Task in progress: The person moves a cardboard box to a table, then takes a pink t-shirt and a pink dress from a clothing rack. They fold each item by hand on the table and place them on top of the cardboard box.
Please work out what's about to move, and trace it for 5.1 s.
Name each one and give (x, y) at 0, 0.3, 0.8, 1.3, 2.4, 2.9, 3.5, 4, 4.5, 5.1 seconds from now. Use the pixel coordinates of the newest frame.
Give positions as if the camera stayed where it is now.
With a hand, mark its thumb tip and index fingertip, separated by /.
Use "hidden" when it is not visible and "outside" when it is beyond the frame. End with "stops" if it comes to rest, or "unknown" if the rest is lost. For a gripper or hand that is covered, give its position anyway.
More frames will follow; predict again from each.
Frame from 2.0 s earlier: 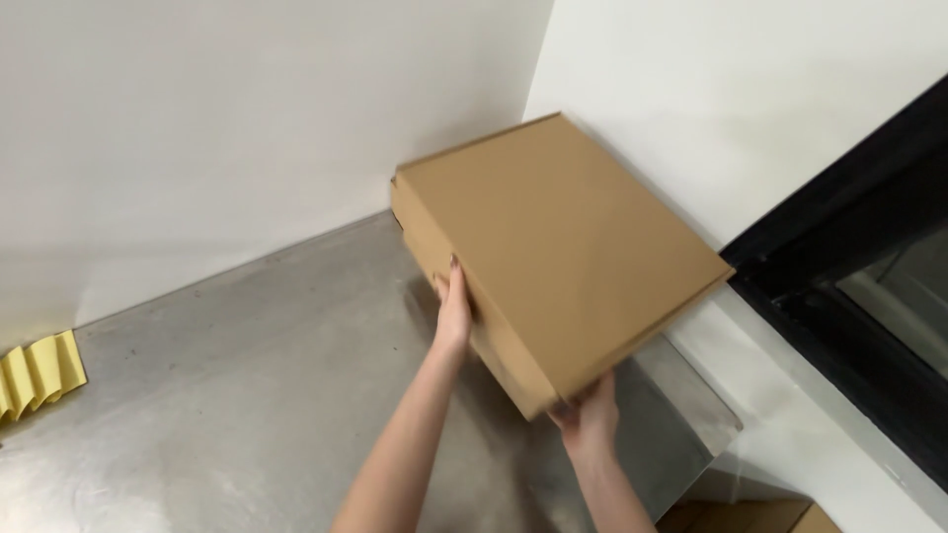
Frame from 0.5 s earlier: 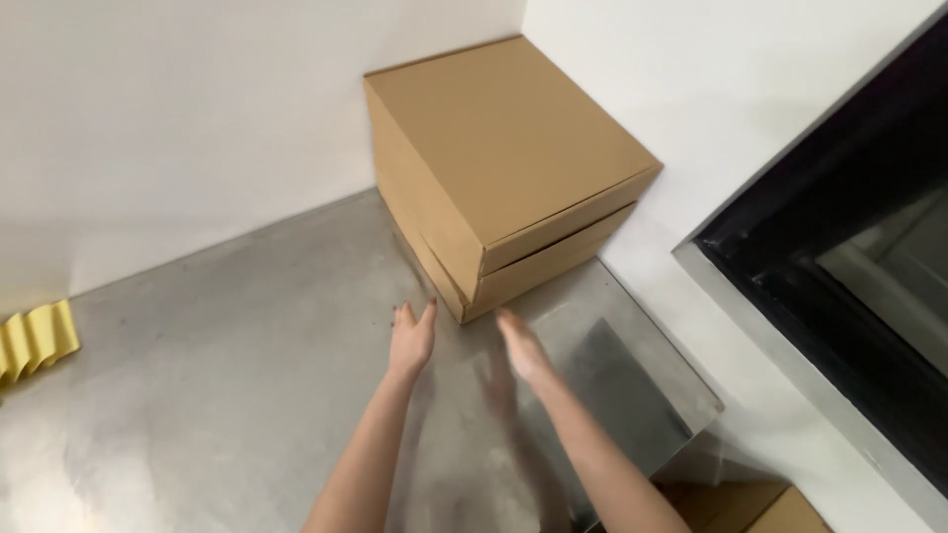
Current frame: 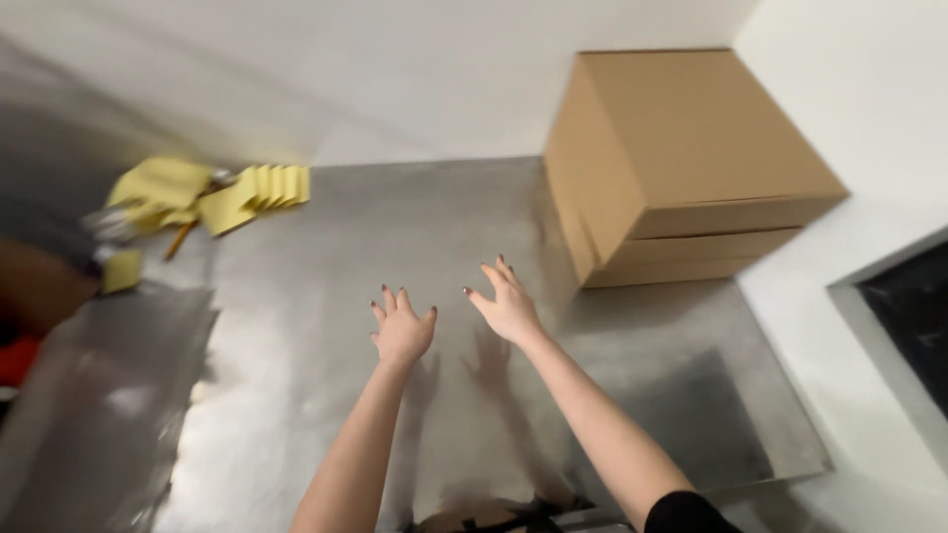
left hand: (432, 310)/(401, 293) (358, 384)/(330, 356) outside/(265, 511) outside outside outside outside outside outside outside
right hand: (469, 291)/(485, 268) (392, 359)/(411, 324) outside/(364, 492) outside outside unknown

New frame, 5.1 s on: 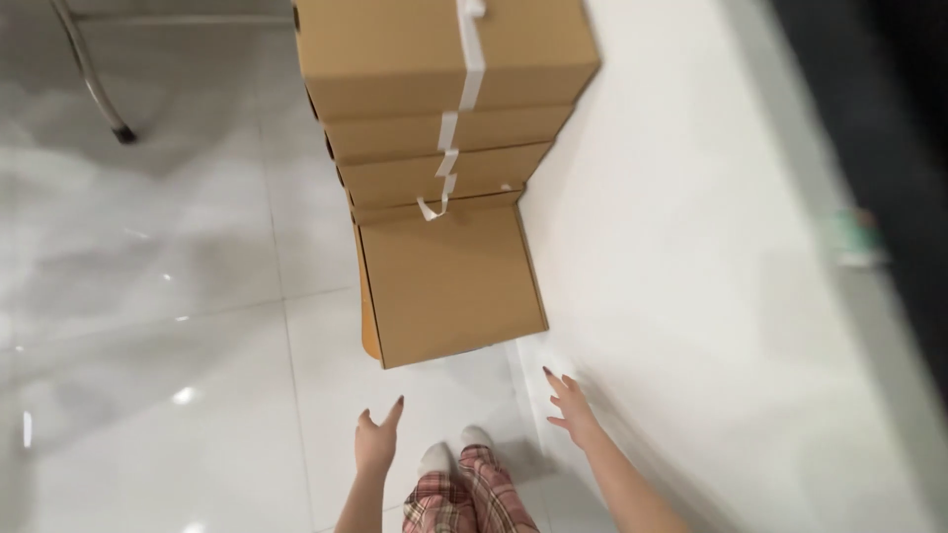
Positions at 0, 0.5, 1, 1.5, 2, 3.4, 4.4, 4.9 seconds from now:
flat brown cardboard box: (452, 281) (450, 278) (455, 277) (465, 345) (411, 404) outside hidden outside
left hand: (400, 400)/(365, 412) (399, 344)/(397, 349) (401, 347)/(395, 354) (393, 422)/(395, 437) outside unknown
right hand: (546, 371)/(562, 377) (530, 316)/(530, 325) (533, 311)/(530, 318) (565, 373)/(557, 377) (565, 467)/(557, 433) outside outside outside

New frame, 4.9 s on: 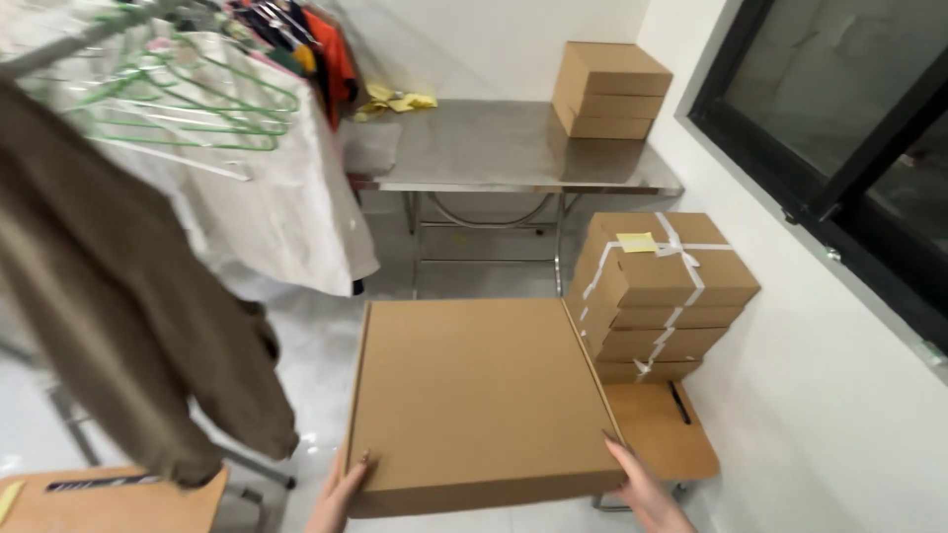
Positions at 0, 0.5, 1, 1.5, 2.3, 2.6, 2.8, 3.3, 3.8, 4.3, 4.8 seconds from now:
flat brown cardboard box: (477, 400) (467, 230) (513, 162) (555, 69) (615, 35) (618, 26) (617, 22) (622, 32) (609, 35) (609, 35) hidden
left hand: (363, 459)/(350, 444) (387, 245)/(386, 245) (443, 163)/(441, 162) (496, 50)/(498, 59) (593, 30)/(582, 36) (598, 20)/(590, 28) (589, 29)/(582, 38) (541, 84)/(539, 94) (477, 147)/(463, 138) (476, 140)/(464, 134) (477, 151)/(462, 145)
right hand: (610, 444)/(594, 430) (560, 266)/(555, 263) (580, 203)/(581, 188) (607, 99)/(609, 101) (597, 43)/(619, 55) (593, 49)/(619, 58) (592, 45)/(618, 53) (596, 54)/(628, 61) (500, 150)/(511, 138) stops

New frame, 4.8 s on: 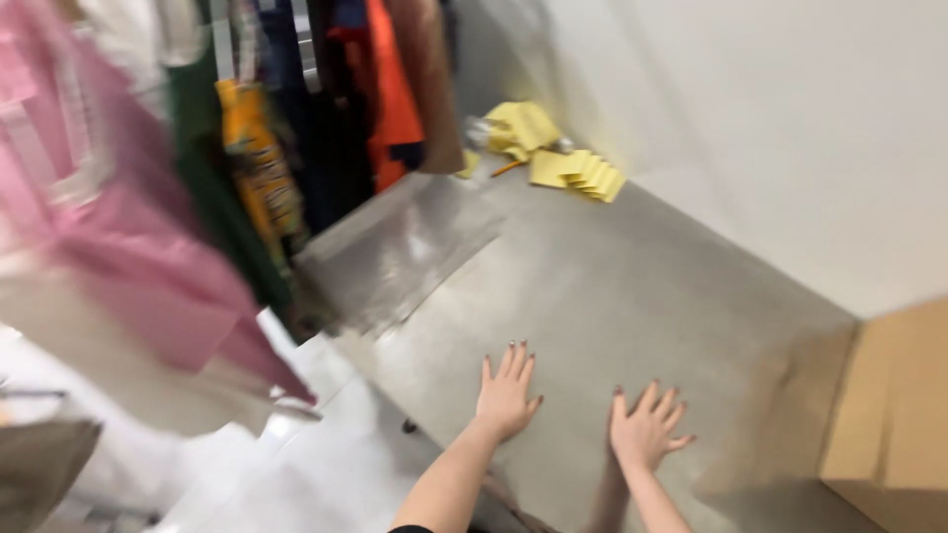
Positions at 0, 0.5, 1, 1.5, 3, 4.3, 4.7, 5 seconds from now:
pink t-shirt: (126, 252) (126, 252) (126, 252) (126, 252) (18, 171) (73, 250) (43, 213) (89, 268)
cream white garment: (104, 355) (104, 355) (104, 355) outside outside stops
left hand: (541, 396)/(532, 356) (450, 421)/(427, 396) (40, 440)/(27, 416) outside (90, 208)/(78, 219) outside outside outside
right hand: (620, 394)/(656, 385) (532, 375)/(558, 356) (148, 331)/(143, 314) outside (12, 158)/outside outside/(7, 128) outside (42, 180)/(50, 187)

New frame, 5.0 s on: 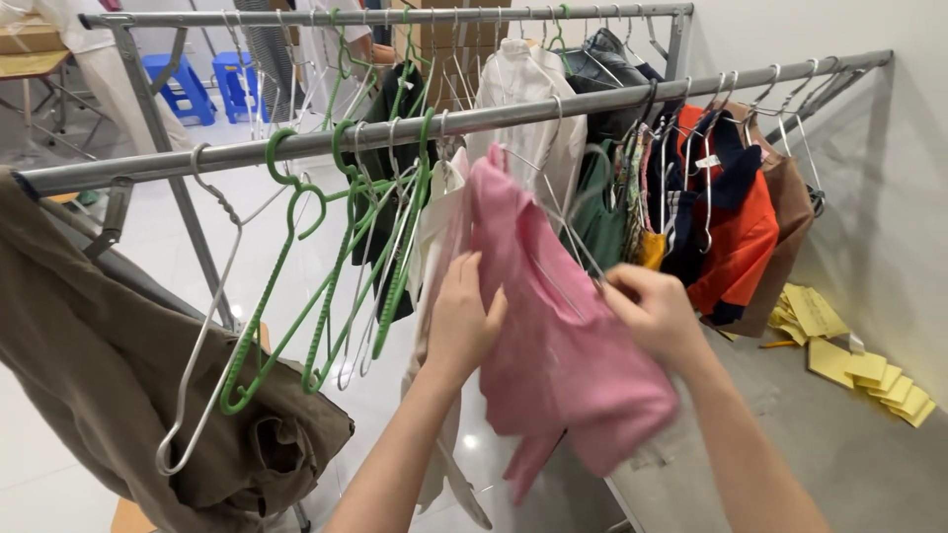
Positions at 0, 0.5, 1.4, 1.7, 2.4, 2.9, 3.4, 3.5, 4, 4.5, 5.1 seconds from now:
pink t-shirt: (563, 348) (629, 460) (594, 476) (577, 485) (599, 508) (500, 483) (475, 452) (476, 444) (486, 446) (495, 439) (542, 482)
silver wire hanger: (570, 244) (622, 348) (624, 401) (606, 426) (648, 469) (701, 416) (570, 289) (550, 252) (513, 227) (534, 265) (534, 265)
left hand: (499, 292)/(481, 255) (542, 331)/(537, 310) (517, 376)/(517, 365) (504, 391)/(518, 364) (471, 367)/(462, 378) (491, 396)/(478, 417) (481, 366)/(472, 382) (486, 366)/(476, 377) (502, 360)/(490, 377) (521, 361)/(504, 378) (533, 393)/(520, 399)
right hand: (605, 291)/(599, 294) (676, 405)/(677, 419) (653, 430)/(662, 446) (610, 433)/(629, 457) (655, 475)/(654, 487) (691, 409)/(685, 446) (559, 232)/(555, 266) (539, 206)/(541, 230) (494, 179)/(501, 211) (582, 448)/(581, 420) (623, 524)/(619, 519)

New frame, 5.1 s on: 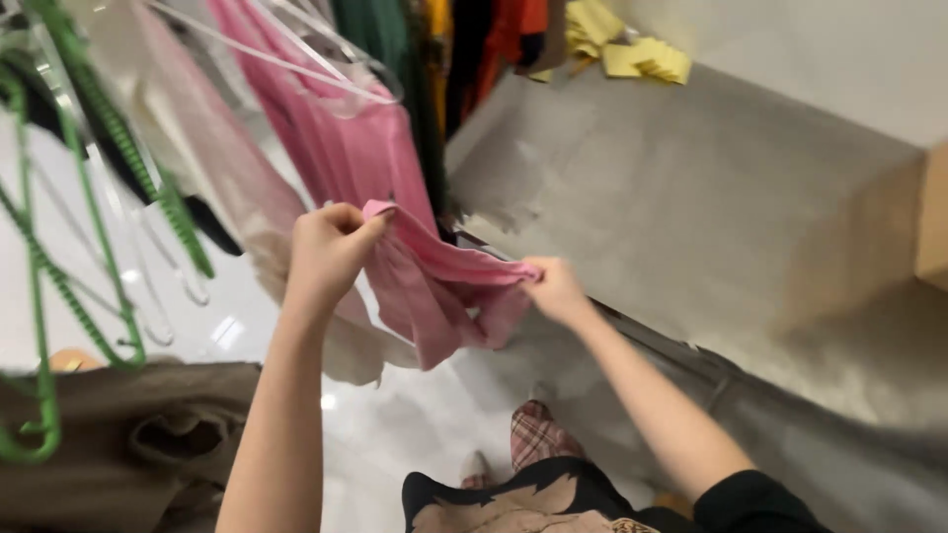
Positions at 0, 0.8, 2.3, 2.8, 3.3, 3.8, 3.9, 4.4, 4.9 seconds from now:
pink t-shirt: (441, 296) (724, 304) (709, 228) (720, 219) (749, 203) (740, 200) (733, 207) (724, 219) (778, 181)
left hand: (383, 225)/(376, 239) (611, 232)/(603, 222) (648, 180)/(639, 171) (655, 175)/(640, 172) (709, 157)/(702, 162) (714, 178)/(702, 163) (711, 184)/(692, 167) (721, 159)/(712, 155) (719, 150)/(738, 142)
right hand: (519, 283)/(514, 282) (863, 277)/(868, 288) (804, 241)/(830, 238) (810, 238)/(827, 243) (837, 224)/(843, 219) (801, 205)/(813, 198) (785, 208)/(810, 202) (769, 193)/(775, 188) (827, 212)/(826, 197)

